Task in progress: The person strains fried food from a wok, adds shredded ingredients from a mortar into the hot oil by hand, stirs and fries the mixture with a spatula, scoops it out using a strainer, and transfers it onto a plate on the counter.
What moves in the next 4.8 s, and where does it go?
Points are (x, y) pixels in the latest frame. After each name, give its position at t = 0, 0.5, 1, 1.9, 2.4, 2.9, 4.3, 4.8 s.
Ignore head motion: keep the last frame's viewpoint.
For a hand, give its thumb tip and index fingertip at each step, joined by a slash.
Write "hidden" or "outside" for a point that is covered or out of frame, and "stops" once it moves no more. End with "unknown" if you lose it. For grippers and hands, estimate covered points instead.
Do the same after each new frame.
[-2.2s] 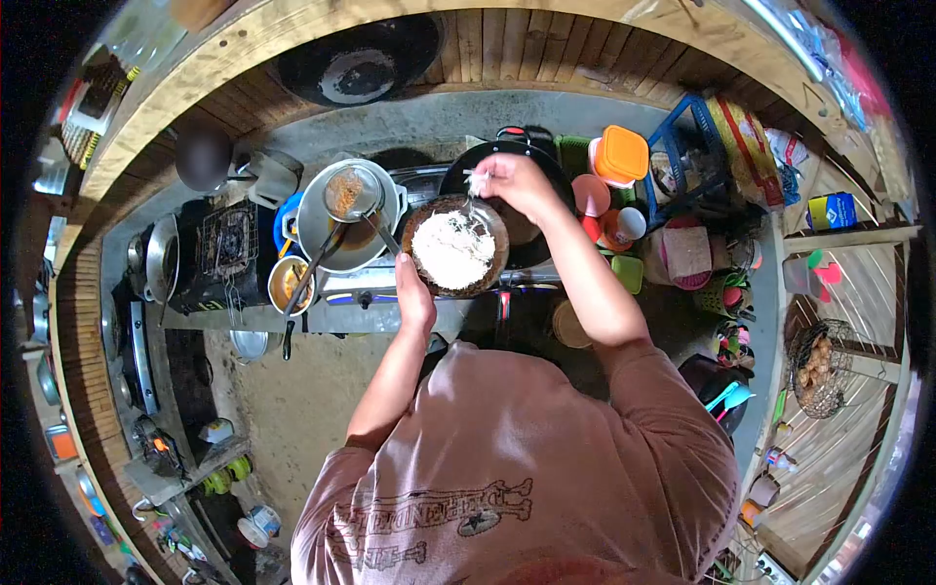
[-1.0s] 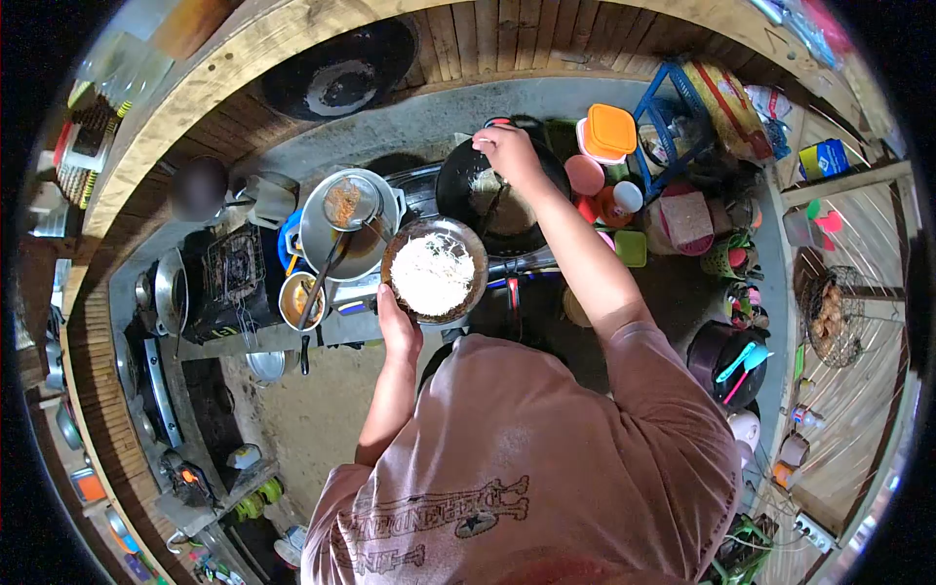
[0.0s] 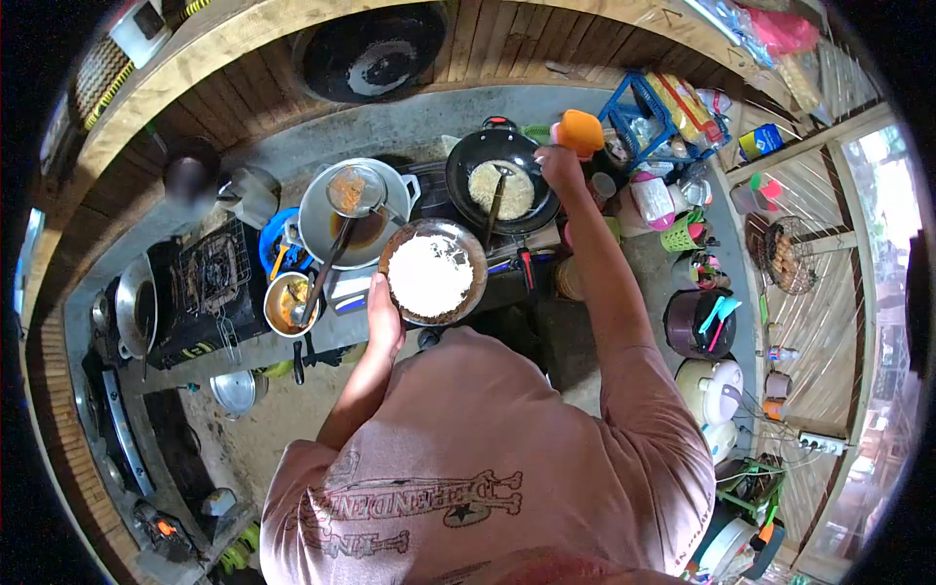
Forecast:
round brown dish of white shreds: (433, 273) (427, 279) (487, 285) (617, 356) (601, 340) stops
long-handled metal spatula: (496, 203) (496, 203) (496, 203) (496, 203) (496, 203) (496, 203) (496, 203) (537, 209)
left hand: (380, 272)/(394, 259) (377, 274)/(391, 262) (436, 268)/(454, 264) (614, 325)/(606, 336) (593, 314)/(583, 318) (545, 342)/(541, 341) (470, 314)/(474, 311) (500, 291)/(502, 291)
right hand: (544, 149)/(546, 155) (550, 162)/(548, 157) (564, 244)/(555, 238) (640, 363)/(637, 361) (623, 342)/(623, 343) (617, 363)/(618, 358) (469, 225)/(463, 232) (560, 233)/(558, 235)

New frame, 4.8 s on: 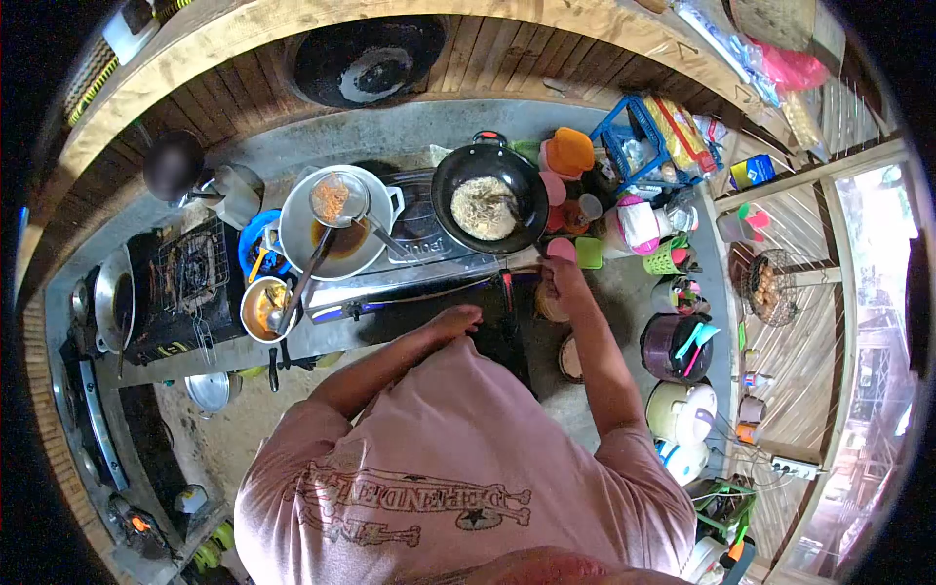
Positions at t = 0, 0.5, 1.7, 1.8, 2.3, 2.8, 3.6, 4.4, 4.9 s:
long-handled metal spatula: (522, 230) (534, 203) (519, 196) (533, 185) (513, 195) (512, 209) (527, 248) (525, 258) (552, 229)
left hand: (479, 310)/(481, 310) (504, 297)/(502, 297) (477, 298)/(465, 308) (477, 297)/(465, 308) (468, 294)/(452, 306) (456, 294)/(443, 303) (451, 300)/(444, 306) (458, 297)/(446, 305) (457, 293)/(446, 298)
right hand: (544, 257)/(542, 259) (577, 222)/(575, 217) (569, 187)/(568, 187) (580, 185)/(582, 187) (560, 200)/(555, 194) (556, 222)/(550, 212) (559, 287)/(558, 269) (549, 305)/(549, 285) (576, 265)/(578, 255)

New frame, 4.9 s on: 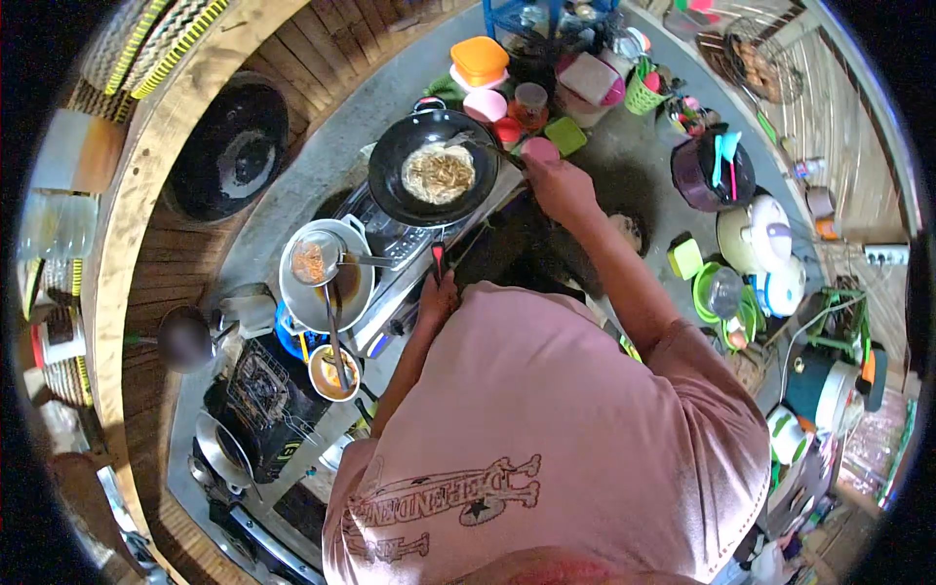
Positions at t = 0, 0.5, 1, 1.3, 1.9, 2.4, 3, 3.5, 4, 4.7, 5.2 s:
long-handled metal spatula: (494, 149) (455, 155) (503, 162) (486, 136) (453, 189) (451, 201) (481, 181) (491, 169) (484, 119) (486, 149) (463, 169)
handful of shredded ingredients: (439, 173) (436, 169) (436, 160) (437, 155) (431, 162) (437, 158) (462, 148) (468, 146) (435, 158) (425, 165) (413, 167)
left hand: (453, 265)/(448, 275) (439, 262)/(446, 279) (463, 262)/(468, 275) (474, 260)/(475, 271) (476, 258)/(477, 268) (475, 261)/(476, 271) (485, 258)/(484, 267) (489, 254)/(489, 262) (474, 250)/(474, 262) (463, 246)/(462, 256) (463, 249)/(462, 260)
right hand: (531, 171)/(528, 159) (488, 146)/(487, 145) (549, 154)/(537, 146) (528, 132)/(516, 124) (504, 185)/(482, 176) (504, 195)/(480, 191) (527, 186)/(505, 180) (541, 169)/(520, 163) (519, 123)/(508, 115) (536, 147)/(523, 137) (515, 175)/(501, 160)

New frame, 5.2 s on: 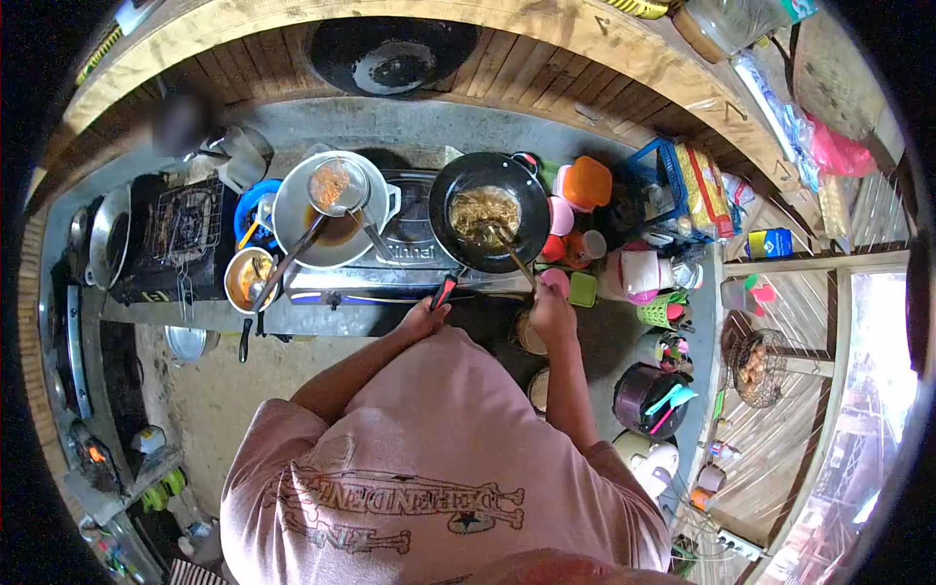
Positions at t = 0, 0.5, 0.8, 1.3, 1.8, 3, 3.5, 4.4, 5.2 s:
long-handled metal spatula: (513, 254) (524, 216) (513, 243) (512, 258) (530, 219) (524, 267) (523, 270) (543, 226) (552, 230)
handful of shredded ingredients: (484, 215) (486, 220) (475, 222) (479, 215) (485, 217) (487, 217) (485, 218) (493, 218) (501, 224)
right hand: (541, 296)/(543, 276) (548, 252)/(548, 242) (535, 273)/(533, 259) (536, 297)/(537, 282) (545, 258)/(548, 250) (553, 306)/(548, 285) (553, 301)/(548, 284) (565, 269)/(568, 254) (566, 267)/(566, 259)

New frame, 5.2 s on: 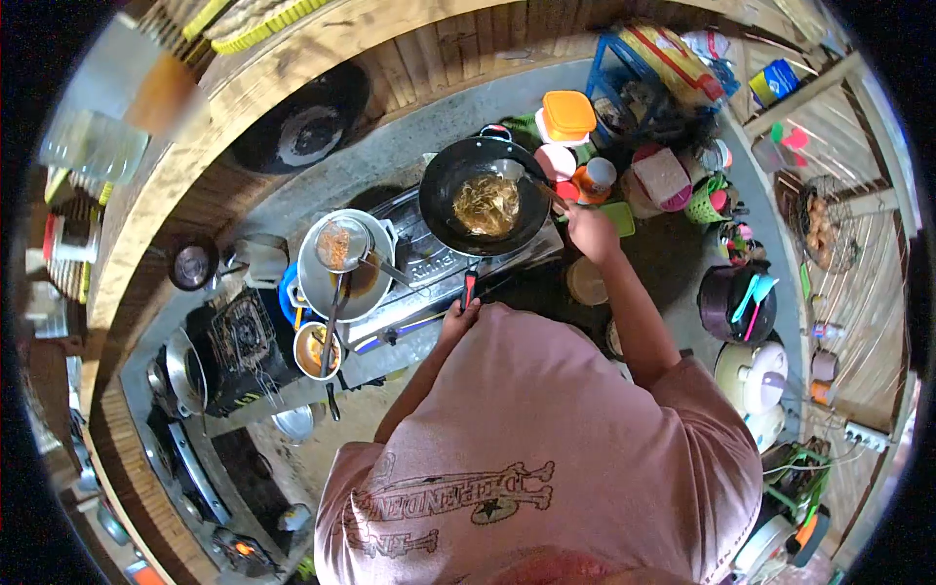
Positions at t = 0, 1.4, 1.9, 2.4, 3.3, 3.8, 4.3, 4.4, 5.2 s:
long-handled metal spatula: (537, 184) (529, 214) (527, 214) (525, 216) (521, 213) (519, 211) (528, 203) (531, 204) (528, 175)
right hand: (568, 212)/(566, 204) (569, 232)/(564, 222) (566, 231)/(564, 223) (567, 236)/(561, 227) (569, 238)/(562, 228) (565, 245)/(558, 232) (564, 240)/(561, 230) (561, 236)/(557, 226) (564, 203)/(558, 192)

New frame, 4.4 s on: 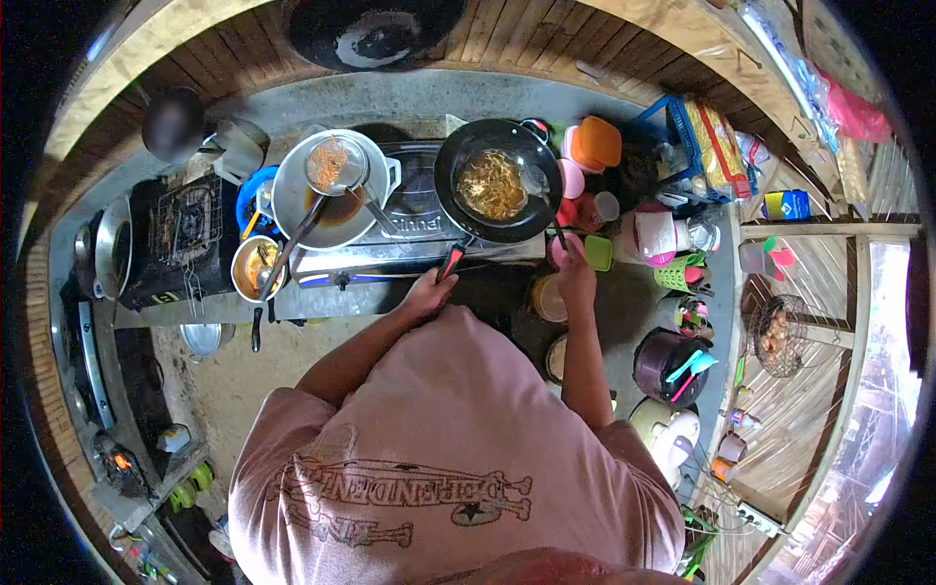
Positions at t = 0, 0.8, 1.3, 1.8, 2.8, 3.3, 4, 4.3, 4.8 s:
long-handled metal spatula: (547, 208) (556, 181) (563, 183) (560, 182) (538, 201) (555, 182) (536, 198) (555, 196) (536, 210)
right hand: (563, 248)/(562, 238) (577, 220)/(574, 208) (582, 222)/(578, 210) (575, 219)/(572, 208) (570, 228)/(566, 214) (578, 221)/(573, 209) (570, 233)/(566, 218) (576, 230)/(573, 218) (571, 237)/(567, 223)

